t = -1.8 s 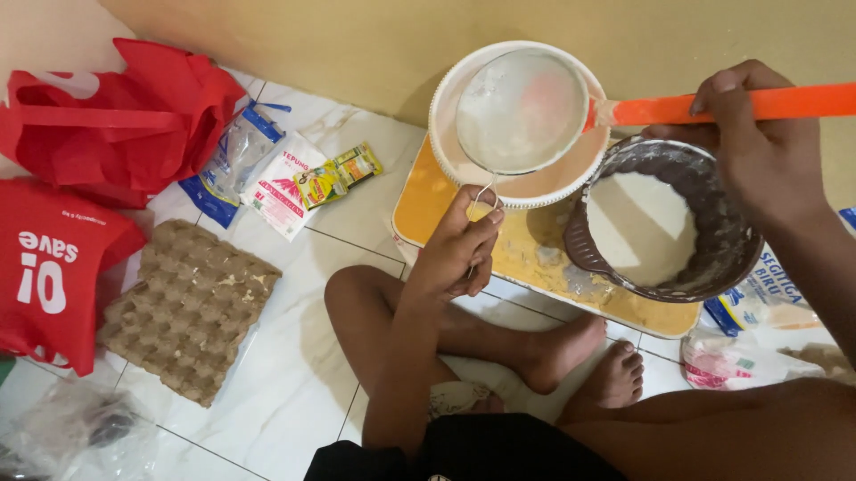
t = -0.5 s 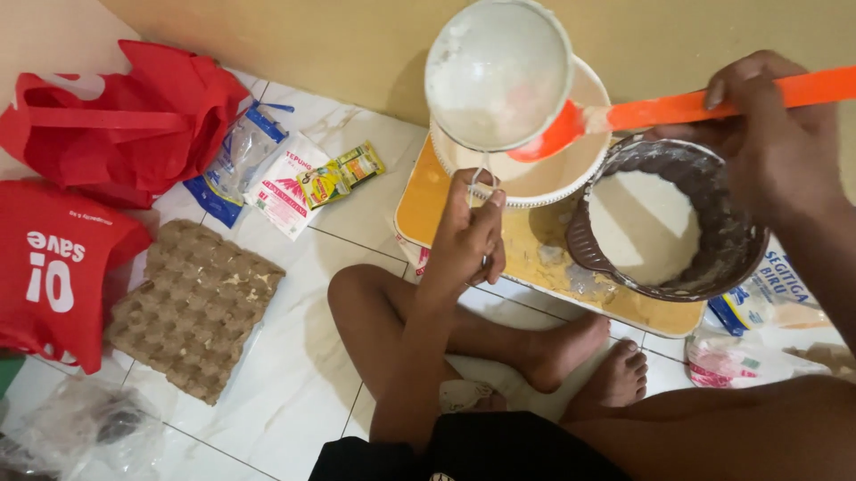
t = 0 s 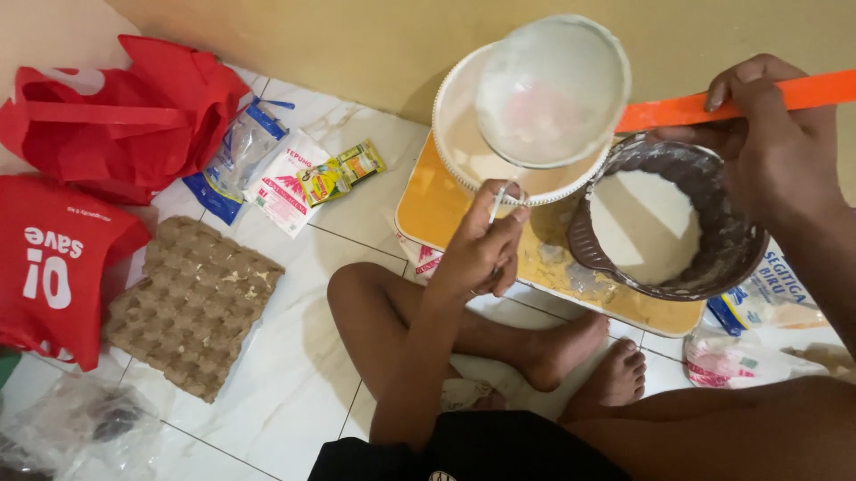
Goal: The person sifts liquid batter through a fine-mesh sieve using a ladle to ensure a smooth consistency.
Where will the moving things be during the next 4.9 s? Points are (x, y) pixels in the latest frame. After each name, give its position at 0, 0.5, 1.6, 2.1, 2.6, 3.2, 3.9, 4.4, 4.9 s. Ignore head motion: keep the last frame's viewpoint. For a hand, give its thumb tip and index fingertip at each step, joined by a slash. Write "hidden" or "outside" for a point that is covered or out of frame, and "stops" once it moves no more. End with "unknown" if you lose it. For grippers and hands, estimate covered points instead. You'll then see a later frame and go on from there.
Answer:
metal fine-mesh sieve: (551, 98) (554, 98) (511, 121) (510, 115) (520, 118) (523, 111) (520, 116) (523, 130) (525, 136)
orange plastic ladle: (682, 110) (686, 111) (700, 65) (628, 151) (781, 153) (746, 187) (796, 134) (707, 64) (717, 6)
right hand: (748, 78)/(728, 96) (756, 81)/(743, 99) (724, 155)/(711, 107) (652, 213)/(621, 189) (831, 143)/(810, 140) (747, 177)/(737, 192) outside (813, 37)/(795, 38) (852, 3)/outside

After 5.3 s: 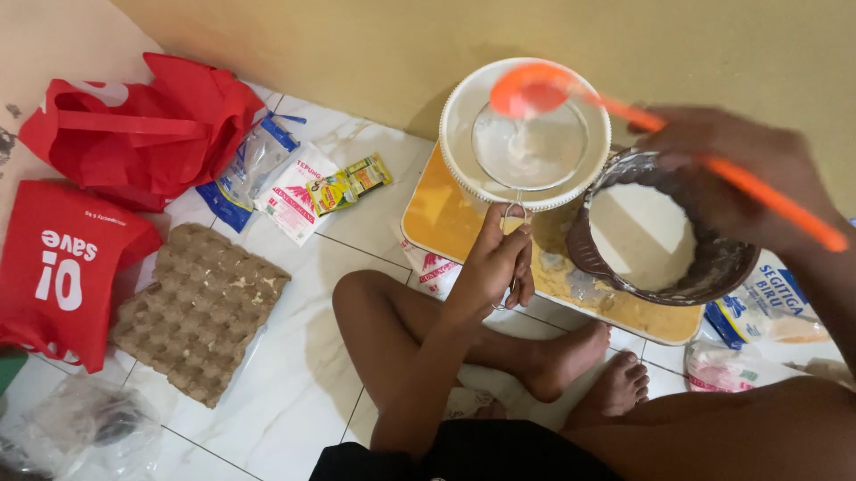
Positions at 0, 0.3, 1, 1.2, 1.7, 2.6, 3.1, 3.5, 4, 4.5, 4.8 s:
metal fine-mesh sieve: (528, 144) (534, 144) (523, 142) (514, 142) (541, 151) (514, 145) (521, 147) (526, 144) (521, 145) (526, 119) (541, 112)
orange plastic ladle: (655, 126) (632, 155) (629, 169) (649, 176) (642, 157) (655, 173) (640, 167) (648, 168) (652, 156) (668, 160) (682, 154)
left hand: (524, 231)/(526, 215) (527, 235)/(527, 216) (520, 239)/(521, 219) (513, 236)/(512, 217) (528, 250)/(529, 230) (511, 245)/(515, 222) (519, 248)/(520, 224) (521, 247)/(523, 222) (519, 250)/(521, 224) (507, 231)/(508, 201) (494, 217)/(499, 191)
right hand: (682, 175)/(670, 158) (661, 203)/(631, 182) (647, 217)/(621, 204) (658, 215)/(642, 207) (665, 211)/(633, 188) (684, 223)/(664, 207) (673, 226)/(632, 199) (689, 218)/(651, 203) (699, 212)/(653, 190) (703, 220)/(668, 202) (733, 214)/(671, 197)

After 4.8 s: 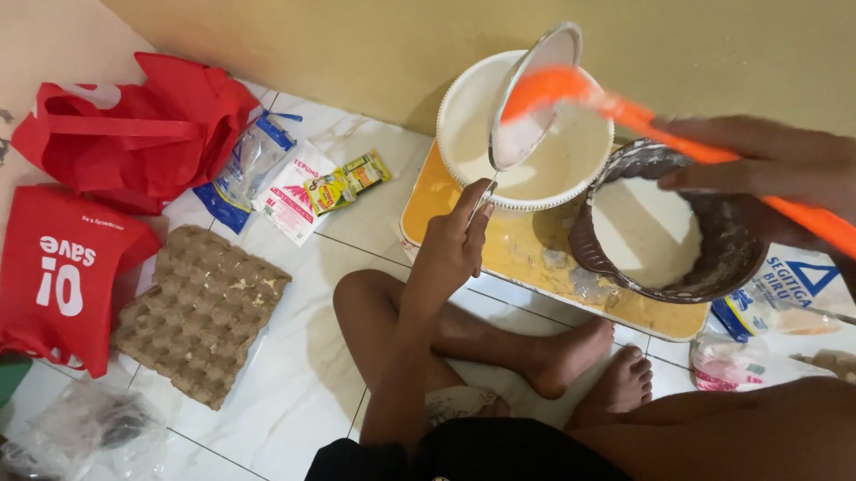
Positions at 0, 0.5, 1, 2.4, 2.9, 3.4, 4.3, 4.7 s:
metal fine-mesh sieve: (532, 104) (543, 93) (525, 102) (517, 116) (516, 115) (531, 138) (527, 135) (495, 126)
orange plastic ladle: (679, 144) (684, 164) (697, 146) (724, 225) (807, 180) (772, 94) (732, 83) (735, 196)
left hand: (488, 214)/(492, 187) (483, 204)/(488, 170) (464, 212)/(473, 167) (507, 211)/(505, 216) (505, 213)/(504, 213) (516, 238)/(520, 221) (515, 231)/(519, 216) (492, 221)/(496, 207)
right hand: (733, 205)/(669, 189) (711, 221)/(658, 200) (755, 217)/(676, 181) (735, 248)/(727, 232) (835, 169)/(809, 175) outside (827, 134)/(784, 126) (754, 197)/(748, 179)

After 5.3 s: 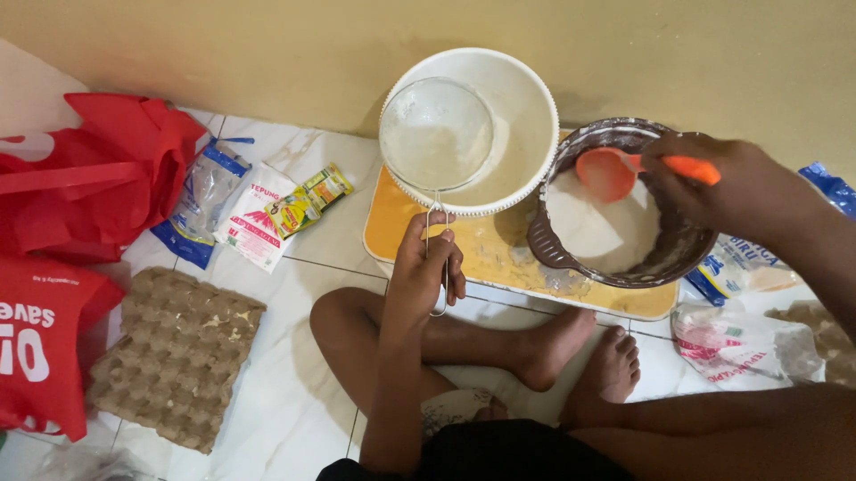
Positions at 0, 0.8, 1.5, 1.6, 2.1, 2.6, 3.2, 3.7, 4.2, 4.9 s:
metal fine-mesh sieve: (436, 140) (447, 142) (476, 157) (475, 157) (469, 148) (460, 148) stops
orange plastic ladle: (645, 163) (689, 136) (605, 64) (596, 53) (578, 129) (566, 146) (567, 140) (524, 117) (523, 169) (532, 162)
left hand: (446, 237)/(452, 219) (455, 241)/(457, 221) (475, 253)/(478, 233) (474, 254)/(477, 234) (471, 250)/(473, 229) (466, 250)/(465, 228) (463, 245)/(463, 231) (470, 235)/(462, 239) (472, 235)/(467, 237) (471, 235)/(467, 233)
right hand: (660, 176)/(652, 161) (780, 88)/(777, 72) (683, 63)/(668, 50) (696, 67)/(672, 57) (592, 169)/(576, 155) (618, 192)/(571, 177) (582, 181)/(560, 163) (537, 138)/(494, 115) (540, 185)/(491, 147) (563, 186)/(495, 145)

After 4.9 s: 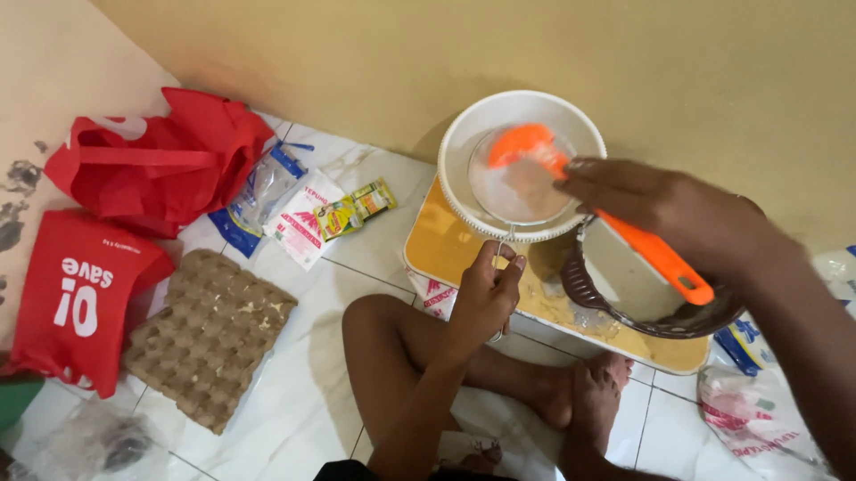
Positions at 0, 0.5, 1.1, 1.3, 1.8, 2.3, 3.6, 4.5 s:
metal fine-mesh sieve: (519, 178) (518, 176) (523, 173) (522, 173) (525, 175) (521, 176) (528, 192) (532, 190)
orange plastic ladle: (595, 203) (769, 207) (667, 247) (642, 279) (796, 258) (786, 239) (714, 61) (636, 244)
right hand: (623, 230)/(561, 182) (790, 200)/(773, 201) (689, 263)/(671, 233) (646, 297)/(641, 281) (827, 246)/(802, 254) outside/(848, 228) (801, 86)/(801, 37) (636, 266)/(593, 219)

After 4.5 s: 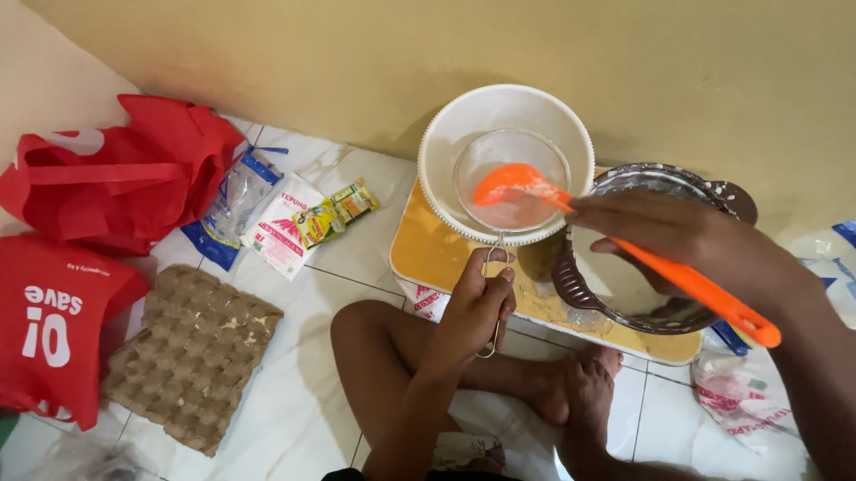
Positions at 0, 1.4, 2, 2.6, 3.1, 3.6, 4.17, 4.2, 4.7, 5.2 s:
metal fine-mesh sieve: (511, 186) (501, 170) (500, 170) (491, 169) (493, 166) (495, 165) (495, 165) (494, 164) (495, 158) (509, 162)
orange plastic ladle: (618, 238) (643, 276) (612, 245) (617, 271) (609, 256) (605, 237) (618, 245) (620, 245) (635, 236) (661, 242)
left hand: (507, 274)/(512, 260) (502, 276)/(503, 262) (500, 281)/(502, 266) (489, 275)/(489, 260) (492, 275)/(491, 259) (492, 275)/(493, 258) (488, 271)/(487, 251) (488, 271)/(487, 251) (484, 267)/(476, 241) (474, 263)/(468, 237)
right hand: (619, 259)/(573, 215) (648, 294)/(594, 254) (622, 278)/(588, 236) (614, 287)/(582, 246) (605, 269)/(585, 237) (607, 262)/(587, 222) (612, 262)/(595, 229) (612, 271)/(592, 235) (626, 257)/(614, 223) (664, 259)/(644, 234)

